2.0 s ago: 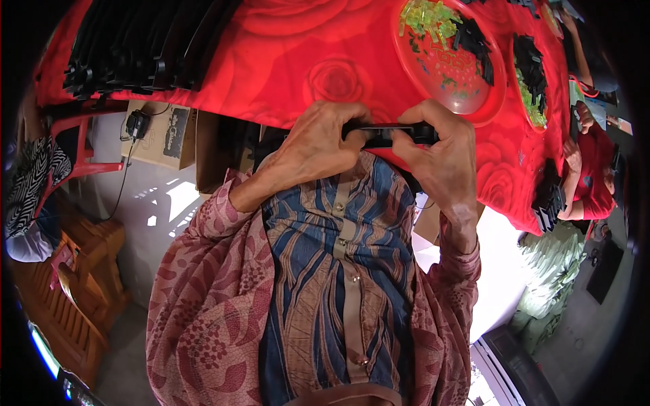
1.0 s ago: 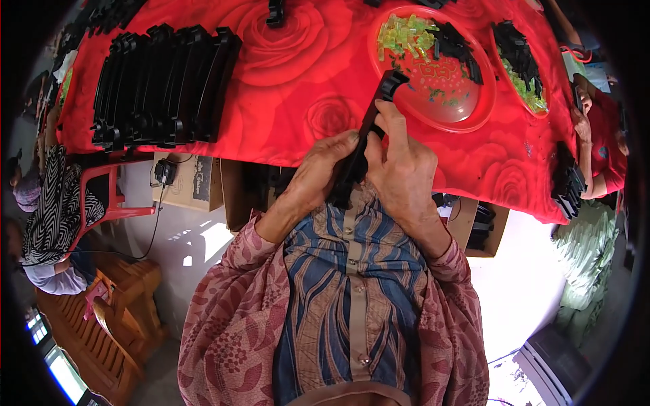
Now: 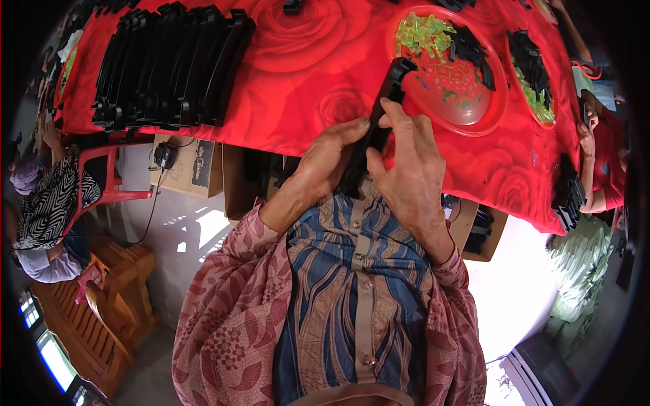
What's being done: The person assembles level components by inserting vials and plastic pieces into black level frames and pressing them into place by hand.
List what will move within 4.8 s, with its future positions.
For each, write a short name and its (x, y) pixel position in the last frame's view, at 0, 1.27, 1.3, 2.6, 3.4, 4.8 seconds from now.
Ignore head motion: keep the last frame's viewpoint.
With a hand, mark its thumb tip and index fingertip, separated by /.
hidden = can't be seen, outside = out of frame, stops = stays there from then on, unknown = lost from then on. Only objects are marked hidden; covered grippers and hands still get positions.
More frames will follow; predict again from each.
black level frame: (376, 127) (380, 131) (380, 131) (384, 150) (356, 181) (359, 153)
left hand: (362, 120)/(378, 120) (370, 122)/(387, 118) (370, 122)/(388, 119) (376, 133)/(391, 147) (370, 160)/(385, 173) (339, 127)/(361, 105)
right hand: (380, 150)/(386, 101) (384, 147)/(386, 107) (384, 146)/(387, 108) (393, 150)/(391, 123) (392, 171)/(383, 142) (366, 158)/(378, 140)

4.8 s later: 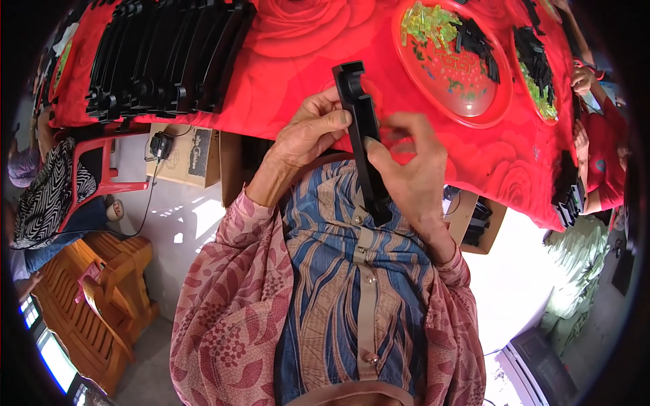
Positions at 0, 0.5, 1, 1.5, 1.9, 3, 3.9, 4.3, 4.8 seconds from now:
black level frame: (364, 142) (400, 148) (399, 132) (389, 153) (382, 157) (380, 159) (377, 159) (378, 143) (373, 140)
left hand: (344, 115)/(366, 93) (386, 117)/(408, 133) (390, 149)/(387, 137) (372, 160)/(370, 152) (365, 166)/(358, 158) (369, 166)/(369, 158) (358, 171)/(356, 157) (371, 153)/(371, 148) (371, 153)/(369, 152)
right hand: (371, 147)/(384, 129) (417, 137)/(405, 63) (417, 134)/(448, 111) (403, 161)/(434, 151) (400, 161)/(415, 155) (400, 164)/(407, 160) (391, 170)/(392, 154) (399, 145)/(399, 128) (395, 143)/(399, 133)

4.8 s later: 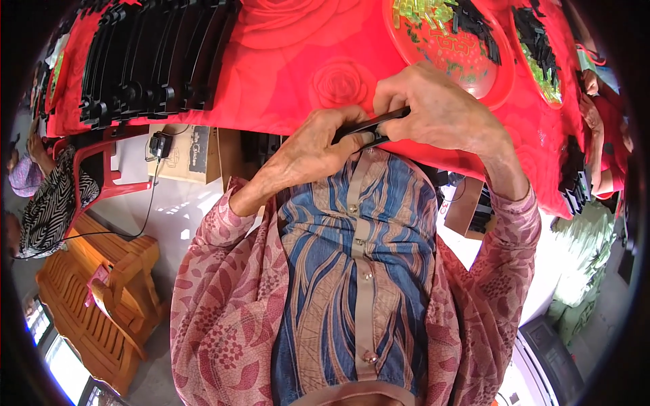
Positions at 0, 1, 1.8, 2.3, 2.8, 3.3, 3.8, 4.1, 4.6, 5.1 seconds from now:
black level frame: (368, 126) (364, 94) (373, 102) (376, 113) (367, 103) (366, 99) (362, 89) (215, 30) (179, 40) (187, 49)
left hand: (367, 139)/(365, 139) (355, 109)/(364, 90) (365, 101)/(375, 97) (362, 103)/(376, 104) (351, 94)/(373, 99) (348, 87)/(369, 90) (367, 107)/(364, 79) (206, 58)/(179, 49) (164, 52)/(148, 46) (292, 11)/outside
right hand: (390, 128)/(395, 118) (454, 72)/(453, 59) (390, 97)/(390, 64) (395, 99)/(388, 67) (393, 94)/(393, 59) (409, 108)/(412, 88) (407, 115)/(407, 105) (405, 109)/(406, 100) (404, 111)/(406, 101) (397, 111)/(398, 100)

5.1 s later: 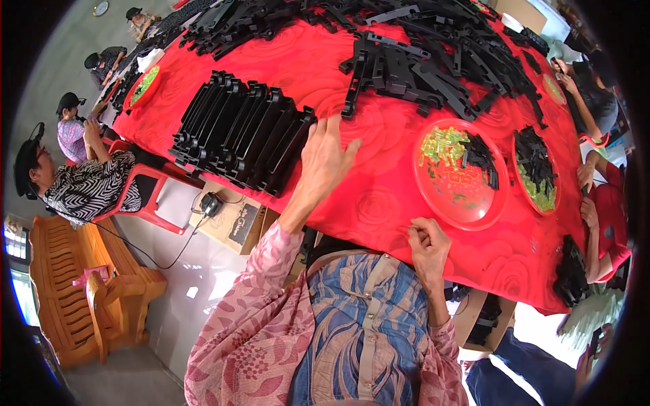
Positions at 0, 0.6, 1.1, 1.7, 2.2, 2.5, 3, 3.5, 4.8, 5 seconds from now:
black level frame: (354, 87) (355, 81) (366, 160) (402, 198) (375, 254) (369, 212) (370, 206) (394, 217) (401, 215) (400, 214)
yellow-green level vial: hidden hidden hidden hidden hidden hidden (461, 167) (414, 224) (405, 221) (404, 220)
left hand: (354, 142)/(338, 123) (356, 104)/(340, 96) (349, 192)/(337, 175) (402, 257)/(398, 213) (376, 249)/(392, 243) (360, 201)/(380, 201) (359, 196)/(373, 197) (382, 212)/(393, 213) (389, 240)/(394, 224) (387, 237)/(389, 225)
right hand: (412, 231)/(414, 222) (411, 230)/(413, 222) (411, 232)/(415, 222) (396, 230)/(415, 201) (398, 253)/(385, 230) (461, 174)/(463, 170) (464, 175)/(468, 174) (425, 220)/(429, 215) (413, 222)/(415, 219) (412, 222)/(413, 216)

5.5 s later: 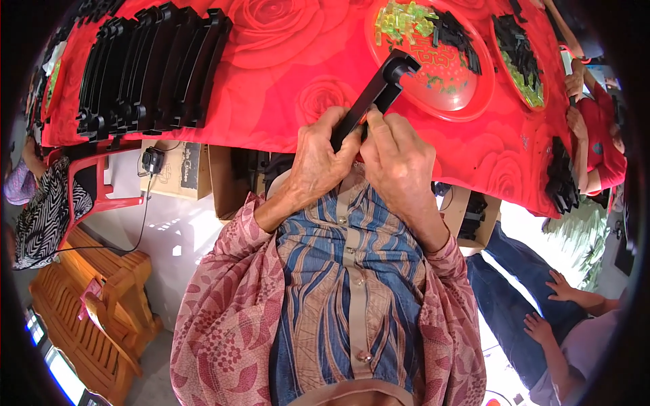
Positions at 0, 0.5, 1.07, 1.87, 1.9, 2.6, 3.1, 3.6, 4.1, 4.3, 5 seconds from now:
black level frame: (364, 110) (364, 110) (364, 107) (357, 98) (357, 98) (351, 109) (312, 101) (313, 102) (327, 115) (327, 116) (331, 111)
yellow-green level vial: hidden hidden hidden hidden hidden hidden (315, 103) (315, 108) (320, 110) (323, 111) (331, 115)
small black plastic strip: hidden hidden hidden hidden hidden hidden hidden (438, 38) (378, 123) (366, 134) (368, 131)
left hand: (356, 129)/(351, 119) (354, 133)/(349, 129) (352, 133)/(346, 116) (348, 126)/(341, 106) (349, 126)/(342, 106) (344, 130)/(334, 109) (308, 114)/(306, 91) (306, 120)/(307, 92) (343, 113)/(344, 112) (350, 127)/(342, 119) (355, 136)/(335, 107)
right hand: (368, 138)/(370, 112) (379, 120)/(397, 97) (366, 118)/(374, 105) (361, 117)/(372, 100) (361, 119)/(374, 99) (350, 122)/(360, 119) (439, 50)/(442, 52) (436, 52)/(444, 58) (395, 129)/(399, 119) (386, 141)/(384, 130) (383, 132)/(382, 124)

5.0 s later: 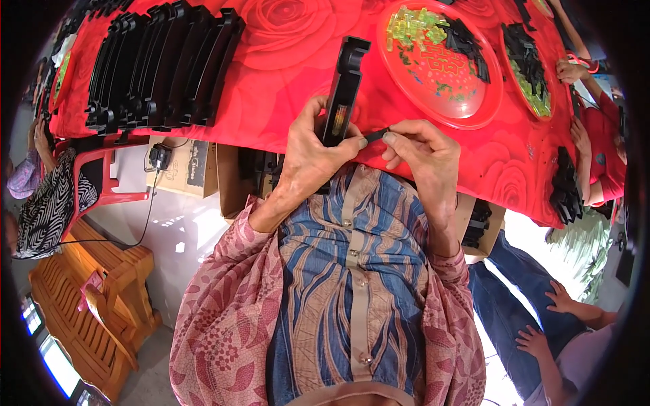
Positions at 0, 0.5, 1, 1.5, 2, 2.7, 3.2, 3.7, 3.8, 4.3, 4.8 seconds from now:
black level frame: (339, 115) (345, 117) (354, 125) (363, 157) (352, 167) (354, 145) (355, 140) stops
yellow-green level vial: (339, 119) (344, 123) (356, 126) (366, 153) (351, 170) hidden hidden hidden hidden hidden hidden
small black plastic strip: (375, 136) (377, 139) (394, 136) (365, 159) (359, 163) (354, 155) stops
left hand: (362, 140)/(344, 111) (364, 143)/(347, 113) (329, 101)/(367, 116) (347, 140)/(367, 148) (334, 187)/(349, 161) (341, 172)/(356, 152) (342, 168)/(353, 154) (337, 165)/(349, 156) (341, 162)/(350, 154) (342, 157)/(345, 149) (345, 158)/(349, 151)
right hand: (390, 137)/(390, 129) (392, 139)/(393, 133) (413, 139)/(415, 133) (382, 147)/(383, 144) (377, 146)/(377, 145) (372, 143)/(373, 142) (371, 136)/(376, 138) (364, 140)/(370, 138) (363, 140)/(370, 136) (364, 138)/(374, 141) (364, 143)/(372, 143)

